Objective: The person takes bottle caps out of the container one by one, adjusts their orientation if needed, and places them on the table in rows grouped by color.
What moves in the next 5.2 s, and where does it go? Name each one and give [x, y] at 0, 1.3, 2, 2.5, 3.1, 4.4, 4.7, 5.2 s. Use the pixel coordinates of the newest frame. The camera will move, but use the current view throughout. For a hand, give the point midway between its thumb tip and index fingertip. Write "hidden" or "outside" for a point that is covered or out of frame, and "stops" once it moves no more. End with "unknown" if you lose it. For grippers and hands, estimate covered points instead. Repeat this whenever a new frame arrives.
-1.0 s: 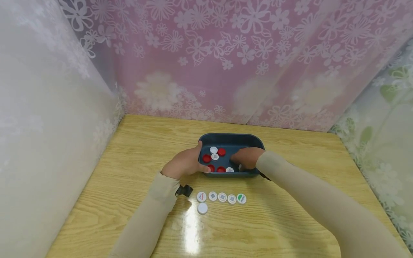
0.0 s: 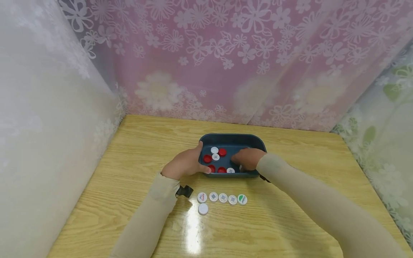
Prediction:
white bottle cap with green print: [241, 167] [223, 205] [213, 216] [213, 208] stops
white bottle cap with QR code: [230, 171] [230, 171] [230, 171] [230, 171] [229, 169] [227, 155] [234, 184] [226, 209]
right hand: [243, 169] [226, 204] [218, 219] [219, 212] [232, 171] [231, 159] [237, 188] [231, 211]

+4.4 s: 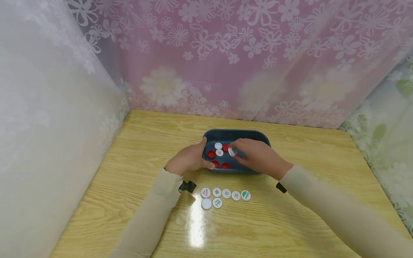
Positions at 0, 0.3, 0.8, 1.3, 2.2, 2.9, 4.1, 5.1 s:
white bottle cap with QR code: [232, 151] [238, 181] [229, 206] stops
right hand: [235, 156] [241, 185] [234, 208] [233, 210] [244, 140] [223, 146] [221, 147] [223, 142]

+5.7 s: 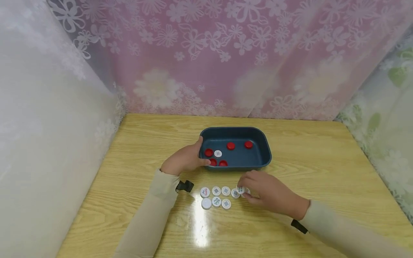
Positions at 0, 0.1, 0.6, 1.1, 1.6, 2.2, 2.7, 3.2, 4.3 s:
white bottle cap with green print: [241, 189] [240, 200] [237, 208] [236, 205] stops
right hand: [244, 191] [245, 201] [243, 211] [241, 210] [239, 194] [226, 154] [221, 155] [218, 156] [223, 155]

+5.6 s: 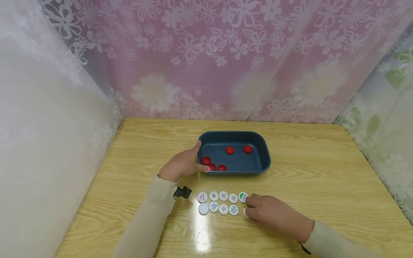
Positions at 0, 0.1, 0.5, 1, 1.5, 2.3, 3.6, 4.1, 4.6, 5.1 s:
red bottle cap: [230, 150] [230, 150] [230, 150] [230, 150] [230, 150] [230, 150] [227, 149] [227, 150] [225, 145] [214, 192]
right hand: [254, 216] [253, 215] [250, 213] [249, 211] [245, 186] [234, 138] [232, 151] [229, 154] [227, 149] [217, 196]

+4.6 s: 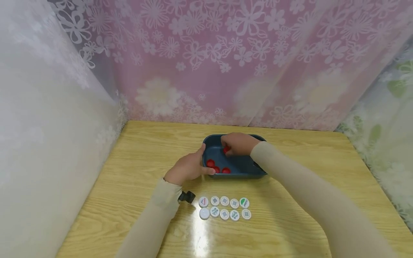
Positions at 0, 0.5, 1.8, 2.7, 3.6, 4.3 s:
red bottle cap: [227, 149] [216, 196] [204, 224] stops
right hand: [229, 153] [218, 200] [211, 226] [247, 152] [253, 153] [252, 156]

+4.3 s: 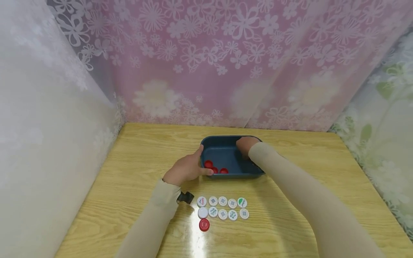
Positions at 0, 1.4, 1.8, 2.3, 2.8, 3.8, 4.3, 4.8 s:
red bottle cap: hidden [242, 151] [232, 191] [222, 209] [212, 227] stops
right hand: [249, 156] [246, 151] [236, 194] [223, 230] [220, 228] [213, 164] [210, 167] [210, 171]

